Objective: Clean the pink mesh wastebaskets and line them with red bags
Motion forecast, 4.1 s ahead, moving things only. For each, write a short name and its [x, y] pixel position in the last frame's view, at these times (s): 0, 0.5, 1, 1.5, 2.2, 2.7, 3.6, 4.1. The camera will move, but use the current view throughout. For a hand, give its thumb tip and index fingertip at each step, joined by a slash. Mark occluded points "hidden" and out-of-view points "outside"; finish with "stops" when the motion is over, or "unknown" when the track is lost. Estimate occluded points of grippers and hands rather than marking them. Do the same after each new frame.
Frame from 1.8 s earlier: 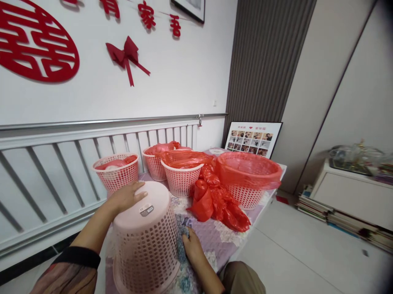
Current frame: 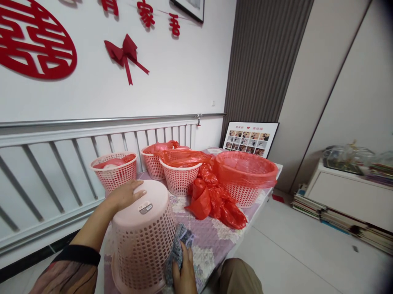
pink mesh wastebasket: [143, 237] [138, 236] [142, 237] [144, 235] [151, 236] [143, 233] [143, 230] [143, 228]
grey-blue cleaning cloth: [178, 248] [160, 221] [165, 214] [169, 206] [184, 242] [171, 229] [176, 235] [165, 199]
left hand: [146, 191]/[142, 182] [146, 191]/[143, 182] [146, 191]/[143, 182] [150, 185]/[148, 178] [149, 201]/[143, 187] [140, 215]/[144, 199] [145, 216]/[148, 197] [144, 215]/[148, 198]
right hand: [175, 259]/[179, 242] [155, 246]/[161, 220] unknown

